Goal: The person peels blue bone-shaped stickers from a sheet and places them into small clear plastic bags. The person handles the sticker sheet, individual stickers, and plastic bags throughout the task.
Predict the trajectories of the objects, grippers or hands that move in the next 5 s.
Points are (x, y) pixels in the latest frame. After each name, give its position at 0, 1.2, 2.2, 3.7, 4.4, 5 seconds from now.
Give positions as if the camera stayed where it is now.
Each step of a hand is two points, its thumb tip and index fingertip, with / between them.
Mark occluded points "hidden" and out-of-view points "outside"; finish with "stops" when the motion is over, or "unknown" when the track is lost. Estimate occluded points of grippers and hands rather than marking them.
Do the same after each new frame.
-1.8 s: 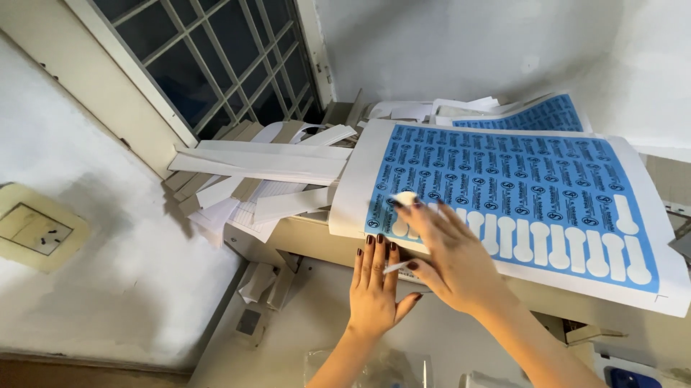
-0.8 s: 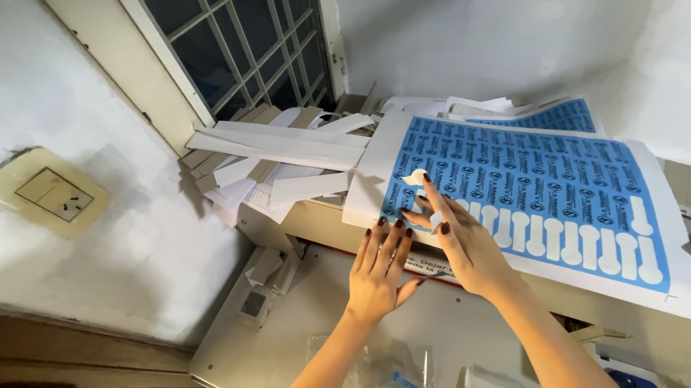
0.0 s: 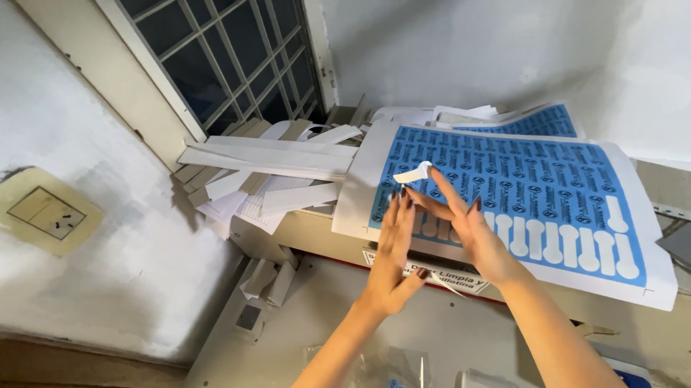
blue bone-shaped sticker: (413, 174) (404, 187) (375, 192) outside outside outside
blue bone-shaped sticker: (380, 207) (380, 207) (376, 211) outside outside outside
blue bone-shaped sticker: (445, 285) (397, 286) (403, 280) outside outside outside
left hand: (424, 269)/(413, 205) (389, 278)/(374, 236) (393, 273)/(373, 226) outside outside outside
right hand: (478, 206)/(431, 171) (460, 236)/(414, 186) (414, 241)/(385, 193) outside outside outside

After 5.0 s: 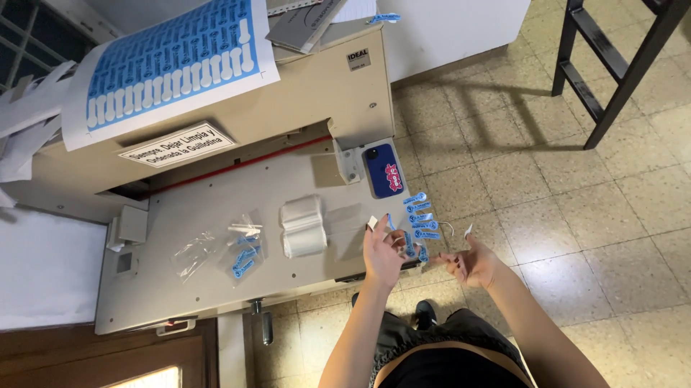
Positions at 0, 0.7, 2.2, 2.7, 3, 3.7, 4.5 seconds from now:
blue bone-shaped sticker: (469, 231) (466, 230) (468, 241) (463, 249) hidden hidden hidden
blue bone-shaped sticker: (371, 223) (380, 226) (379, 218) (389, 227) (369, 230) (316, 239) (323, 234)
blue bone-shaped sticker: (409, 245) (415, 246) (415, 242) (408, 252) (387, 258) (338, 269) (341, 264)
blue bone-shaped sticker: (391, 222) (392, 223) (395, 214) (396, 226) (396, 235) (340, 237) (345, 234)
left hand: (366, 227)/(387, 218) (369, 228)/(390, 216) (373, 223)/(392, 210) (381, 223)/(407, 226) (359, 226)/(393, 230) (315, 240)/(340, 232) (315, 231)/(348, 231)
right hand: (469, 231)/(436, 256) (466, 233)/(446, 259) (465, 240)/(436, 265) (468, 256)/(466, 262) (436, 271)/(440, 270) (418, 261)/(417, 264) (428, 265)/(421, 262)

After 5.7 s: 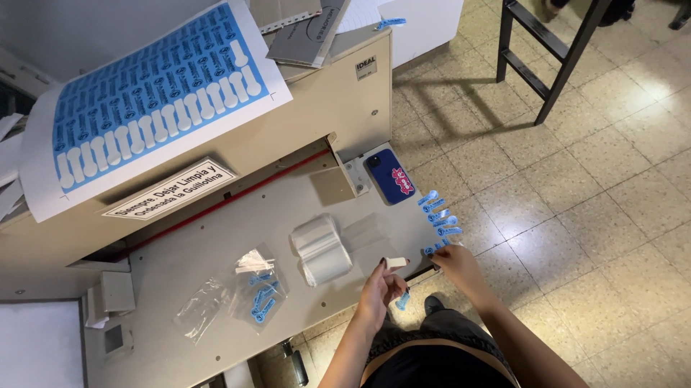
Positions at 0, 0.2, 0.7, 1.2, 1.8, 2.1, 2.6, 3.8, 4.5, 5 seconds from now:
blue bone-shaped sticker: (396, 262) (395, 265) (392, 261) (398, 263) (420, 273) (420, 272) (422, 292) (470, 259) hidden hidden
blue bone-shaped sticker: (403, 301) (401, 301) (398, 298) (402, 300) (409, 306) (409, 303) (405, 317) (427, 270) (430, 274) hidden
left hand: (382, 261)/(407, 263) (382, 262)/(405, 266) (379, 259)/(404, 261) (385, 261)/(407, 265) (412, 268)/(418, 280) (415, 275)/(414, 274) (415, 285)/(420, 297) (424, 275)/(427, 284) (423, 274)/(429, 284) (432, 262)/(427, 251)
right hand: (432, 258)/(434, 266) (430, 255)/(440, 265) (426, 250)/(444, 264) (438, 281)/(446, 312) (429, 271)/(426, 268) (428, 273)/(432, 273) (421, 293)/(435, 281) (470, 259)/(467, 264) (450, 259)/(425, 252) (455, 269)/(454, 270)

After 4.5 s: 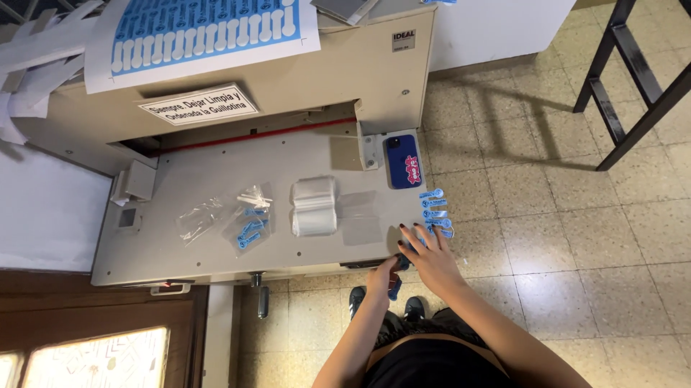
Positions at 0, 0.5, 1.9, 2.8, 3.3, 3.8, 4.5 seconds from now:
blue bone-shaped sticker: (431, 195) (431, 195) (429, 193) (403, 189) (364, 232) stops
left hand: (397, 258)/(400, 270) (402, 245)/(404, 235) (364, 258)/(372, 251) (362, 226)/(359, 210) (356, 234)/(356, 234) stops
right hand: (420, 249)/(400, 234) (424, 262)/(423, 262) (422, 186)/(427, 186) (408, 196)/(404, 191) (366, 229)/(367, 222) (366, 225)/(368, 218) (371, 229)/(371, 219)

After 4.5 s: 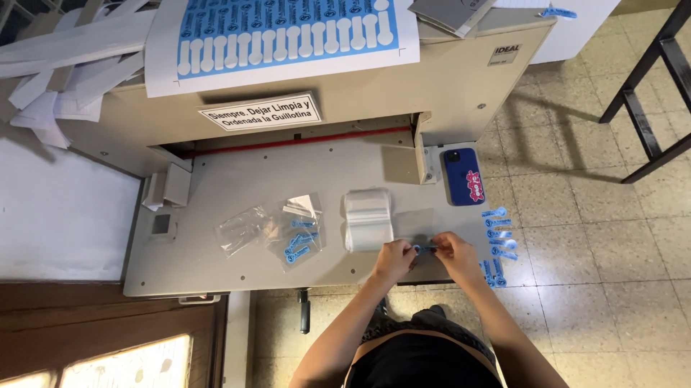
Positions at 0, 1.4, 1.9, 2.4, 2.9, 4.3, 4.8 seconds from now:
small clear plastic bag: (417, 234) (417, 234) (417, 234) (417, 234) (418, 236) (276, 243) hidden
left hand: (413, 250)/(412, 256) (415, 258)/(412, 260) (412, 257)/(411, 260) (412, 256)/(410, 259) (413, 255)/(406, 259) (283, 247)/(279, 244) (284, 260)/(267, 247)
right hand: (435, 249)/(433, 238) (432, 253)/(432, 247) (433, 254)/(434, 249) (434, 253)/(435, 249) (432, 251)/(439, 249) (474, 272)/(473, 274) (387, 268)/(385, 265)

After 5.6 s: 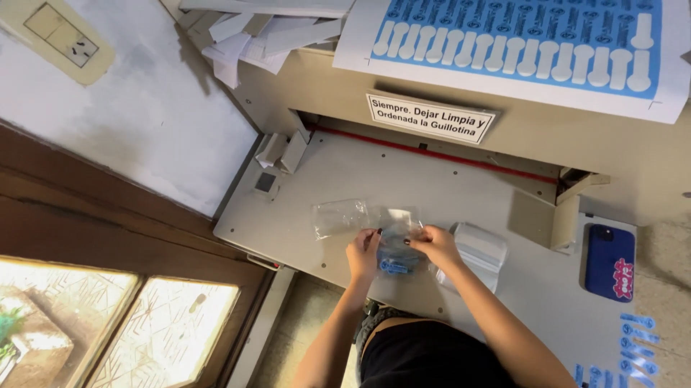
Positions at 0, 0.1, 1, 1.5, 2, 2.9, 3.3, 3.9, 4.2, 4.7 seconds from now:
bunch of clear bags with blue stickers: (397, 248) (399, 248) (428, 234) (403, 244) (401, 260) (450, 260) (500, 270) stops
clear bag with blue sticker: hidden hidden hidden (400, 222) (400, 222) (400, 223) (404, 227) (405, 227) (410, 230) (408, 239)
left hand: (377, 232)/(378, 232) (378, 232)/(379, 232) (416, 240)/(405, 222) (400, 248)/(397, 245) (399, 266)/(390, 258) (381, 238)/(385, 227) (388, 239)/(403, 229) (406, 246)/(392, 233) (406, 228)/(406, 232) (395, 256)/(400, 265)
right hand: (404, 242)/(411, 236) (401, 242)/(409, 239) (438, 221)/(439, 223) (431, 238)/(433, 227) (399, 265)/(402, 247) (462, 259)/(460, 255) (517, 275)/(511, 266) (519, 283)/(515, 273) stops

